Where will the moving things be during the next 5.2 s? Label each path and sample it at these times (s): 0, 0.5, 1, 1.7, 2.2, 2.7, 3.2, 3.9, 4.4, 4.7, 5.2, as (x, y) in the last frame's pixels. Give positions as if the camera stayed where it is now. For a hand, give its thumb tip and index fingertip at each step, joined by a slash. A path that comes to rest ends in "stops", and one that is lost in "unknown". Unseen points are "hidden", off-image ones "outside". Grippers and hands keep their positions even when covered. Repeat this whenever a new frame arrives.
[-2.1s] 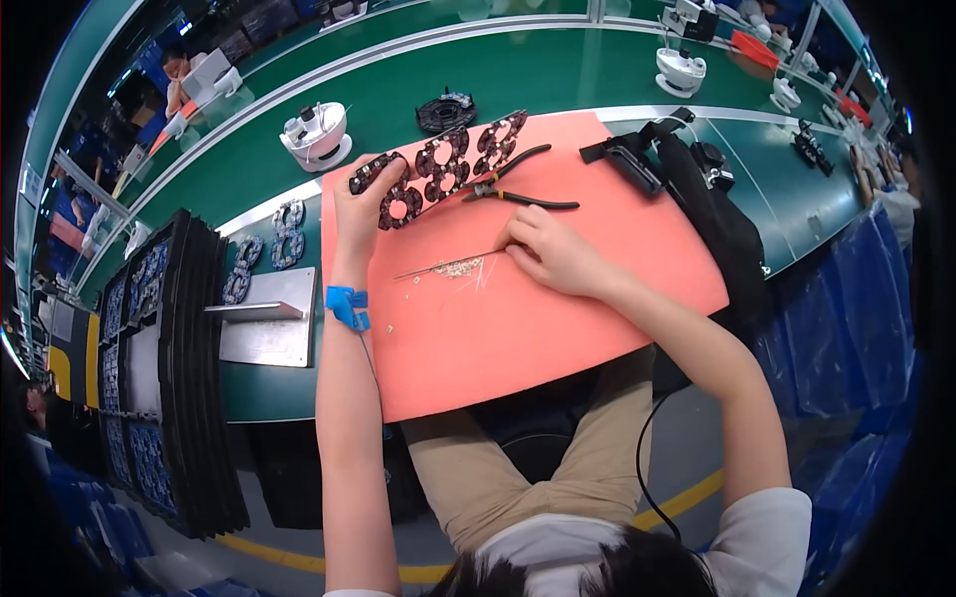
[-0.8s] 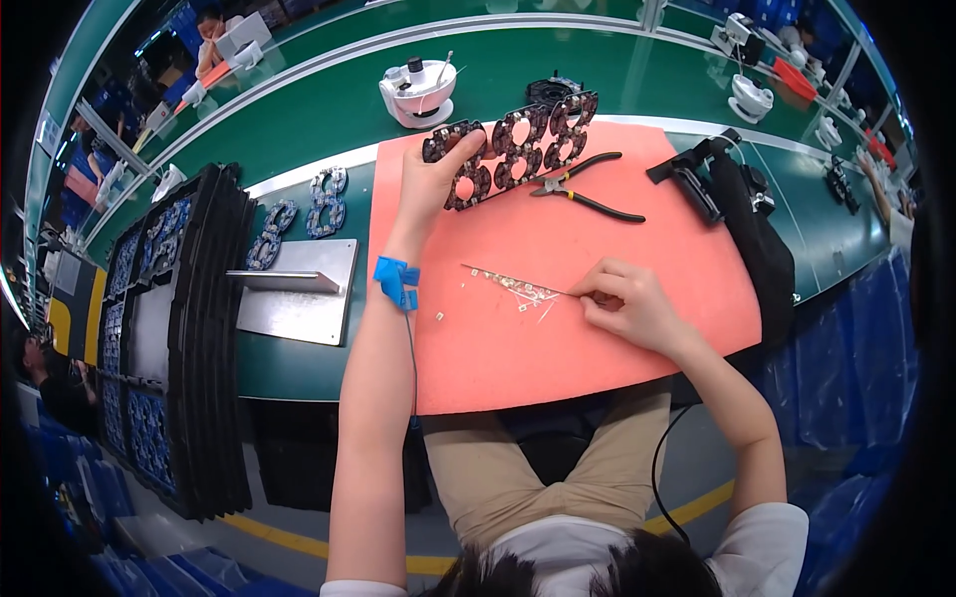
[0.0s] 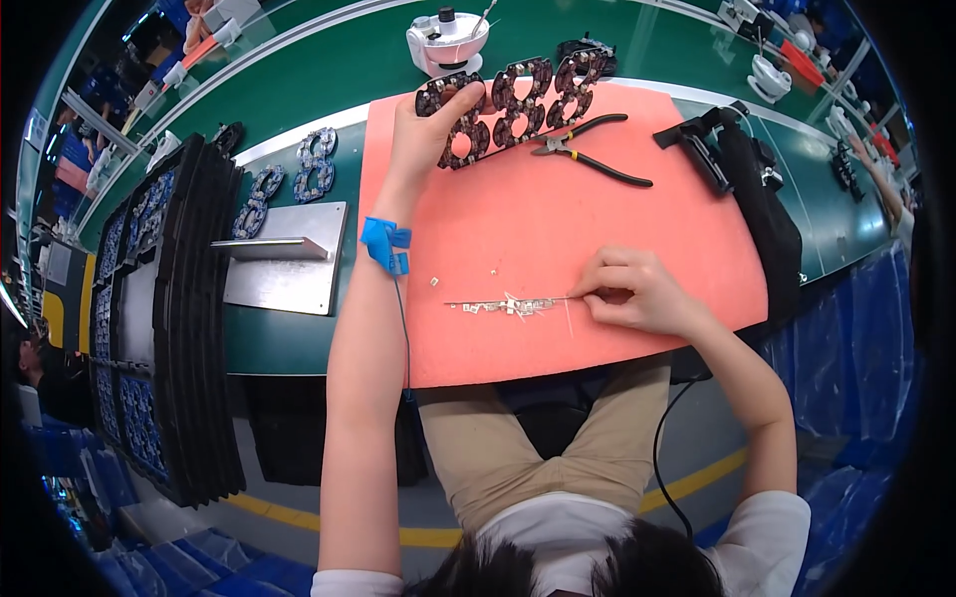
circuit board panel: (515, 104) (511, 111) (519, 118) (515, 118) (511, 113) (502, 114) (540, 92) (461, 138) (465, 130) (472, 116) (472, 116)
thin circuit board edge strip: (511, 301) (520, 354) (526, 293) (551, 374) (494, 280) (498, 364) (562, 387) hidden hidden hidden hidden
pile of small white scraps: (511, 306) (519, 359) (525, 374) (533, 380) hidden hidden hidden hidden hidden hidden hidden
black and yellow cutting pliers: (577, 146) (577, 146) (577, 146) (577, 146) (577, 146) (577, 146) (577, 146) (577, 146) (577, 146) (577, 146) (597, 160)
white camera housing: (447, 42) (447, 42) (447, 42) (447, 42) (447, 42) (447, 42) (447, 42) (605, 40) (589, 119) (540, 199) (549, 200)
left hand: (476, 88)/(478, 95) (476, 86)/(479, 95) (478, 89)/(480, 92) (481, 87)/(482, 87) (480, 90)/(481, 89) (482, 88)/(481, 83) (472, 95)/(475, 100) (389, 126)/(368, 120) (419, 104)/(420, 100) (463, 118)/(472, 114) (582, 147)/(598, 135)
right hand: (593, 297)/(581, 292) (607, 339)/(595, 334) (610, 309)/(599, 298) (633, 353)/(622, 349) (575, 288)/(566, 279) (583, 339)/(570, 334) (615, 387)/(600, 374) (611, 49)/(609, 46) (636, 179)/(617, 168) (610, 272)/(601, 260) (597, 181)/(606, 131)

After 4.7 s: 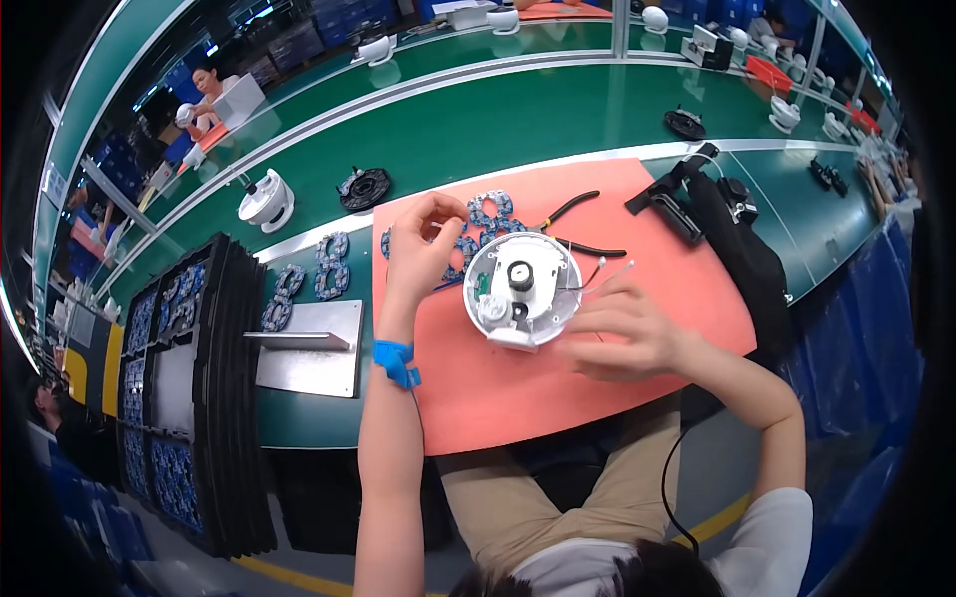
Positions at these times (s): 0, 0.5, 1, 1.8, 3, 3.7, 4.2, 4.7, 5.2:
black and yellow cutting pliers: (568, 230) (577, 238) (637, 268) (626, 265) (620, 272) (654, 247) (639, 259) stops
white camera housing: (521, 290) (530, 289) (524, 288) (526, 289) (526, 290) (531, 282) (530, 280) (600, 104) (600, 104)
left hand: (454, 221)/(460, 215) (553, 238)/(569, 222) (558, 236)/(576, 240) (568, 239)/(578, 237) (565, 241)/(575, 239) (518, 180)/(527, 174) (473, 199)/(476, 193) (543, 266)/(543, 269) (539, 295)/(554, 287)
right hand: (589, 342)/(578, 335) (581, 257)/(585, 207) (669, 274)/(672, 275) (661, 285)/(676, 261) (656, 292)/(671, 264) (673, 273)/(685, 256) (586, 299)/(575, 286) (614, 123)/(614, 117) (506, 121)/(496, 105)

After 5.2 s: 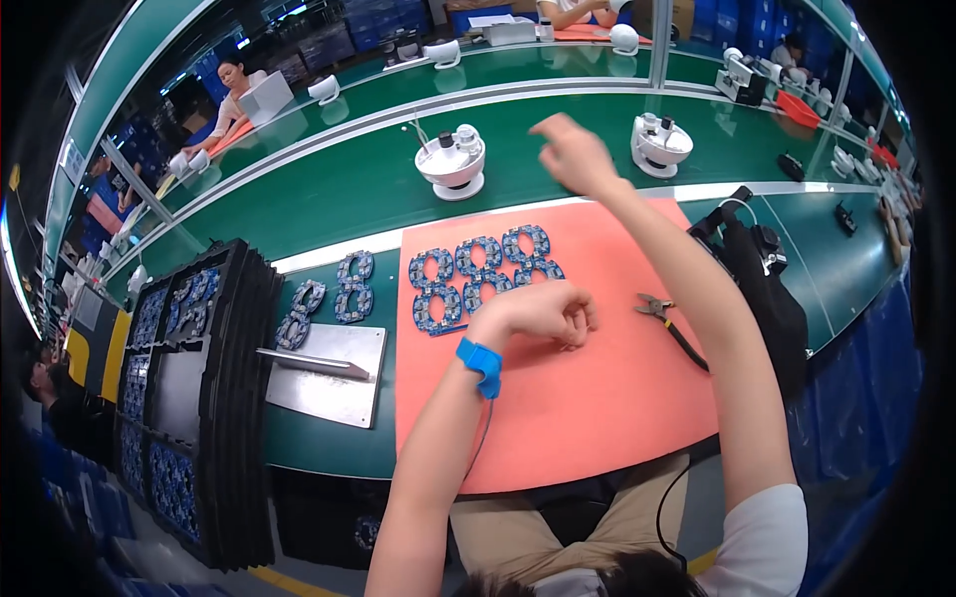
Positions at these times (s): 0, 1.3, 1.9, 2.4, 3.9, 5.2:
black and yellow cutting pliers: (669, 316) (669, 316) (675, 268) (618, 274) (603, 281) (634, 287)
white camera housing: (451, 161) (598, 337) (598, 331) (596, 331) (594, 327) (591, 323)
left hand: (573, 337)/(588, 330) (557, 333)/(551, 310) (552, 290)/(538, 282) (556, 281)/(544, 279) (557, 287)/(546, 282) (503, 239)/(497, 254)
right hand: (552, 149)/(542, 131) (673, 354)/(690, 289) (694, 288)/(684, 253) (652, 282)/(633, 247) (638, 292)/(622, 254) (653, 307)/(661, 277)

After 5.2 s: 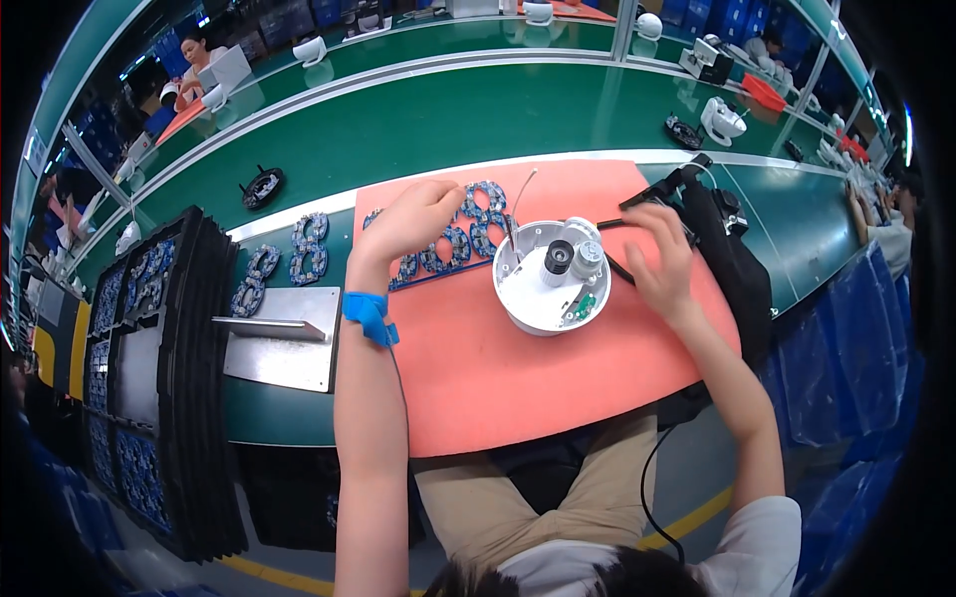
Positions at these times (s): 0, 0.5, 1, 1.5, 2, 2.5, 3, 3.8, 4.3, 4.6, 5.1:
circuit board panel: (442, 239) (442, 239) (442, 239) (442, 239) (442, 239) (438, 234) (420, 231) (231, 276) stops
white camera housing: (551, 276) (564, 219) (536, 111) (622, 122) stops
left hand: (457, 191)/(452, 208) (447, 198)/(439, 222) (451, 203)/(447, 227) (521, 300)/(517, 305) (544, 421)/(539, 400) (521, 461)/(527, 453) (464, 423)/(468, 403) (482, 424)/(479, 400) (487, 423)/(482, 399) (489, 423)/(484, 399) (244, 321)/(202, 319)
right hand: (616, 259)/(624, 228) (594, 257)/(597, 245) (549, 131)/(548, 120) (508, 323)/(524, 318) (504, 325)/(523, 316) (473, 224)/(487, 210) (434, 186)/(472, 169) (227, 260)/(245, 218) (222, 253)/(242, 217) (224, 255)/(241, 220) (245, 256)/(253, 222)

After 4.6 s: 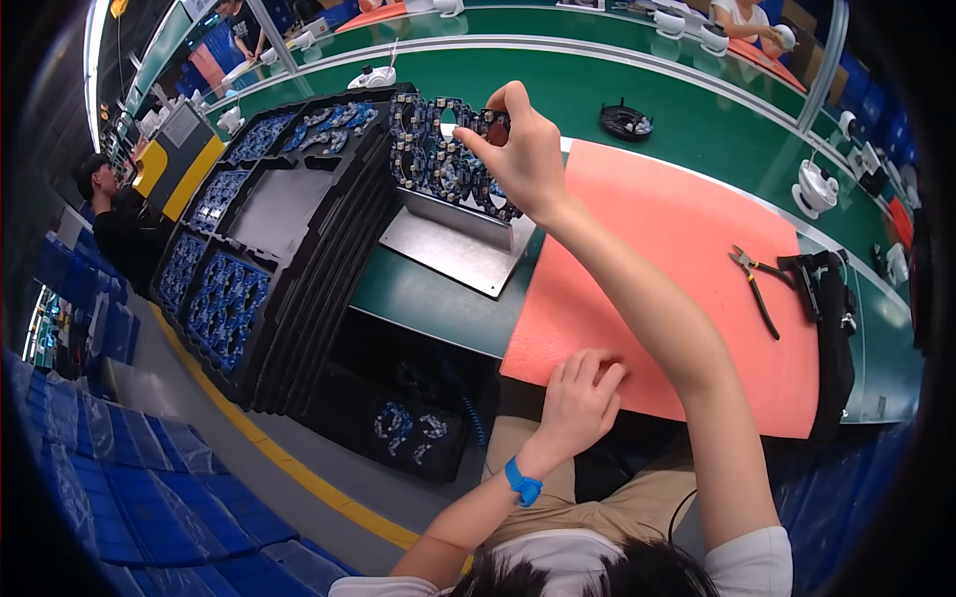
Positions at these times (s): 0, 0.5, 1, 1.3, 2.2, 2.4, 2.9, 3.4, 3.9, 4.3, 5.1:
circuit board panel: (450, 155) (450, 157) (450, 145) (470, 185) (475, 178) (473, 178) (475, 178) hidden hidden hidden hidden
figure-eight circuit board: hidden hidden (531, 177) (593, 177) (624, 198) stops
figure-eight circuit board: hidden hidden hidden hidden hidden hidden hidden (518, 126) (650, 188) stops
figure-eight circuit board: hidden hidden hidden hidden hidden hidden hidden (450, 154) (539, 145) (556, 170) (558, 171)
left hand: (613, 391)/(622, 367) (447, 201)/(395, 182) (440, 133)/(395, 126) (473, 174)/(428, 163) (466, 173)/(431, 146) (465, 174)/(430, 147) unknown
right hand: (460, 134)/(496, 112) (481, 145)/(504, 120) (506, 153)/(535, 137) (576, 150)/(593, 137) (504, 169)/(510, 157) (497, 181)/(518, 165) (502, 185)/(528, 163) (544, 108)/(549, 103) (657, 175)/(665, 170) (654, 179)/(661, 172) (651, 178)/(656, 170)

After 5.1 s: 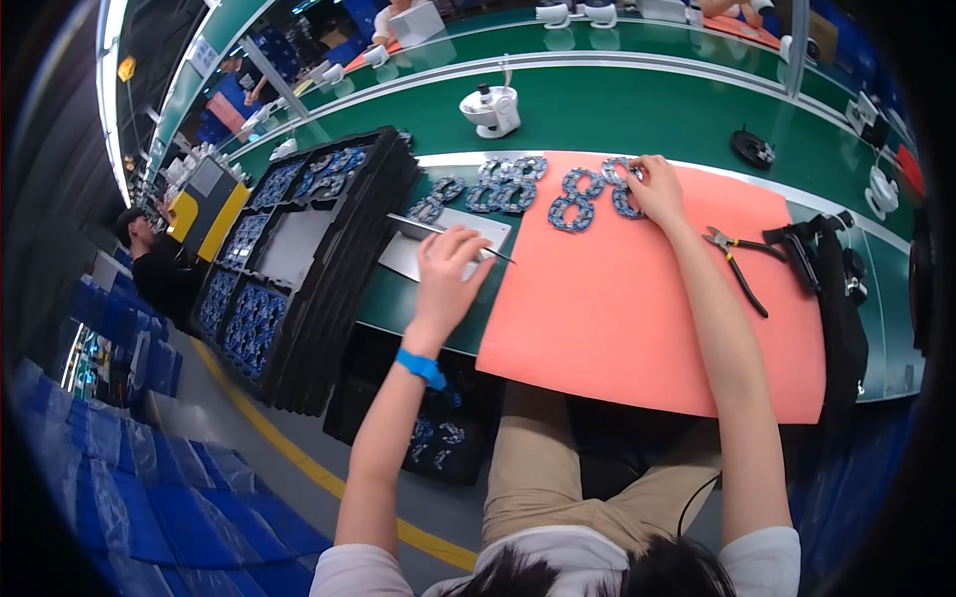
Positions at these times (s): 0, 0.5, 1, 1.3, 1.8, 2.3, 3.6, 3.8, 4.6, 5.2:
white camera housing: (490, 109) (490, 109) (490, 109) (490, 109) (490, 109) (490, 109) (490, 109) (490, 109) (652, 103) (651, 166)
figure-eight circuit board: (624, 188) (626, 189) (630, 189) (633, 189) (617, 190) (577, 193) stops
thin circuit board edge strip: (481, 249) (556, 434) hidden hidden hidden hidden hidden hidden hidden hidden
circuit board panel: (251, 325) (251, 325) (251, 325) (251, 325) (250, 321) (199, 294) (620, 255) (639, 257) (629, 285) (619, 286)
left hand: (486, 261)/(485, 248) (550, 446)/(553, 438) (612, 435)/(611, 404) (354, 352)/(342, 335) (265, 325)/(265, 330) (198, 317)/(190, 317) (592, 159)/(651, 191) (617, 179)/(655, 185) (631, 224)/(631, 208) (615, 169)/(626, 170)

